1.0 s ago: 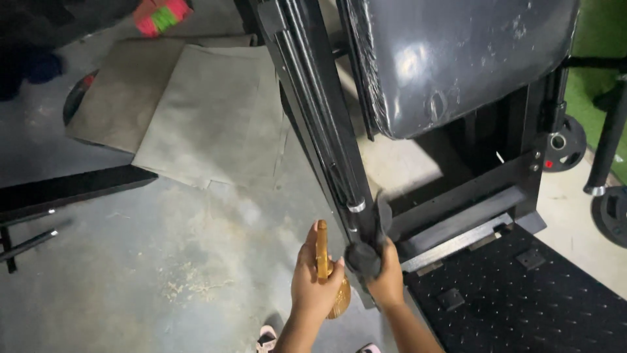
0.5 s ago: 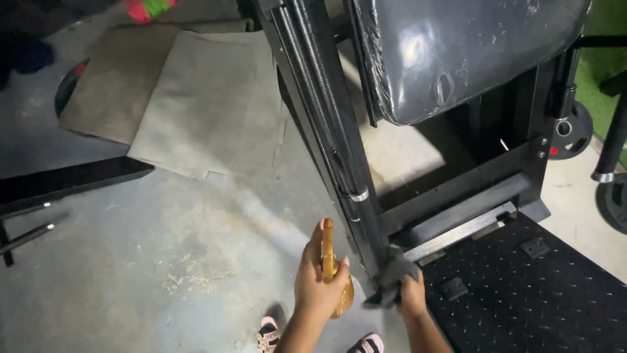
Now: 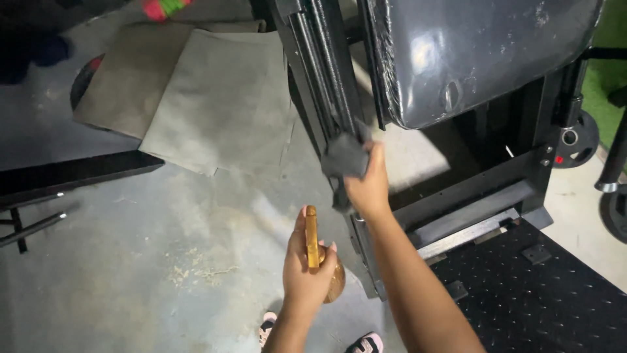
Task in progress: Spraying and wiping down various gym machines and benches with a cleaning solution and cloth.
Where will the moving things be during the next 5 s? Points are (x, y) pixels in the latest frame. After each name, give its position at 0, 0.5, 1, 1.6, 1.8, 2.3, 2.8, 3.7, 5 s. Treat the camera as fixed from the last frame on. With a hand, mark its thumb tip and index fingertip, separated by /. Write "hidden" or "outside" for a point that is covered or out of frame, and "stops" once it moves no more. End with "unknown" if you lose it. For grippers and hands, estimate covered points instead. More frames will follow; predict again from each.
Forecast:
amber spray bottle: (322, 262) (341, 259) (342, 229) (316, 244) (289, 232) (98, 21) outside outside outside
dark grey cleaning cloth: (346, 162) (384, 271) (355, 156) (398, 262) (376, 198) (317, 43) outside outside outside
left hand: (334, 249)/(304, 211) (350, 243)/(323, 204) (350, 217)/(318, 183) (330, 222)/(309, 189) (299, 208)/(275, 169) (122, 0)/outside outside outside outside
right hand: (351, 171)/(366, 149) (387, 284)/(397, 257) (353, 181)/(365, 152) (407, 267)/(411, 243) (390, 208)/(401, 182) (316, 58)/(341, 22) outside outside outside

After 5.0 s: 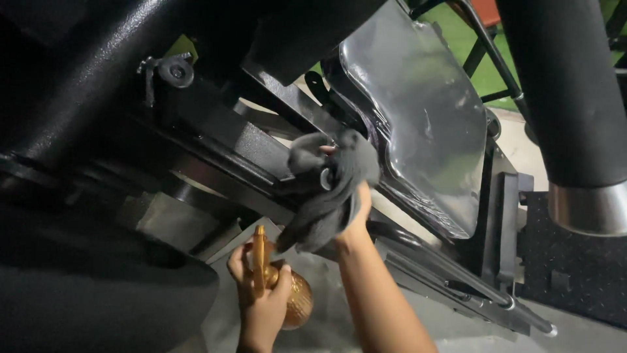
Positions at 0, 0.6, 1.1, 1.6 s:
amber spray bottle: (277, 282) (284, 281) (284, 286) (297, 294)
dark grey cleaning cloth: (331, 184) (325, 189) (320, 194) (352, 227)
left hand: (284, 268)/(256, 241) (288, 266)/(257, 243) (293, 274)/(250, 242) (305, 281)/(283, 251)
right hand: (351, 183)/(335, 161) (340, 172)/(326, 161) (324, 205)/(332, 176) (363, 233)/(365, 193)

